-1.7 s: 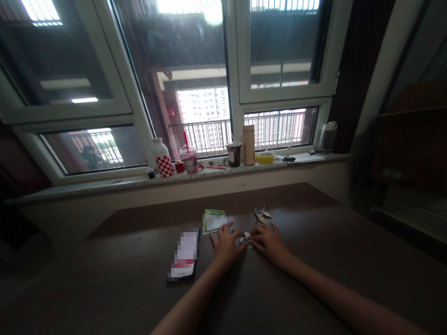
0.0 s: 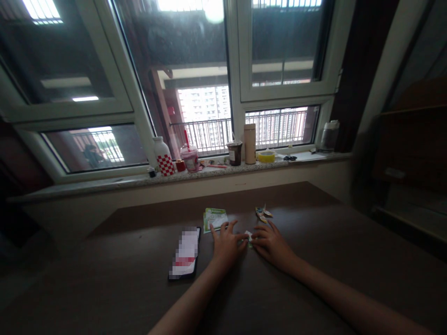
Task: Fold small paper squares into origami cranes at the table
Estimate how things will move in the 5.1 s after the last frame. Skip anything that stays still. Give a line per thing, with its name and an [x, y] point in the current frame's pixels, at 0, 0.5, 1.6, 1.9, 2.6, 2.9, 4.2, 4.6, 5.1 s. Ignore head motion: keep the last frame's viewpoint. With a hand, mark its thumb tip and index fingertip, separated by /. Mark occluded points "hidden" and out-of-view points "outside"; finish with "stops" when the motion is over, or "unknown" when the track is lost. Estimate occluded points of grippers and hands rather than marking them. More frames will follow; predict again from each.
right hand: [254, 245]/[248, 245] [254, 246]/[248, 247] [256, 243]/[250, 242] [255, 245]/[250, 247] [258, 236]/[256, 236] [255, 240]/[256, 237] [254, 231]/[256, 233] [253, 233]/[254, 234] [252, 239]/[252, 233]

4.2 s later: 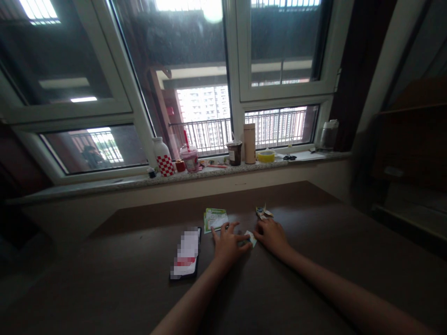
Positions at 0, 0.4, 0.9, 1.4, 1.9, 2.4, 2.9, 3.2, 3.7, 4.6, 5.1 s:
right hand: [254, 231]/[257, 233] [253, 233]/[254, 233] [252, 239]/[253, 233] [250, 247]/[252, 233] [251, 235]/[253, 234] [252, 244]/[253, 234] [251, 238]/[254, 235] [252, 239]/[254, 234] [254, 232]/[254, 232] [252, 236]/[250, 235] [254, 236]/[248, 236]

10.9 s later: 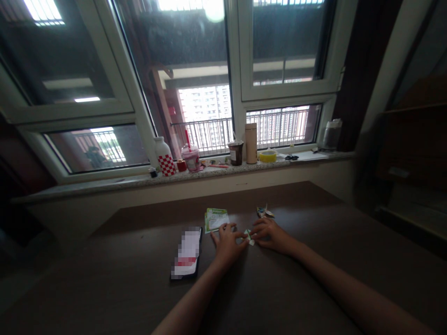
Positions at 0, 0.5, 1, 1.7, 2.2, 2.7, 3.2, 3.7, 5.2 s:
right hand: [256, 243]/[250, 241] [255, 242]/[250, 241] [255, 243]/[249, 242] [254, 244]/[248, 243] [254, 243]/[248, 243] [254, 244]/[248, 243] [254, 243]/[248, 243] [253, 236]/[253, 235] [254, 234]/[254, 233]

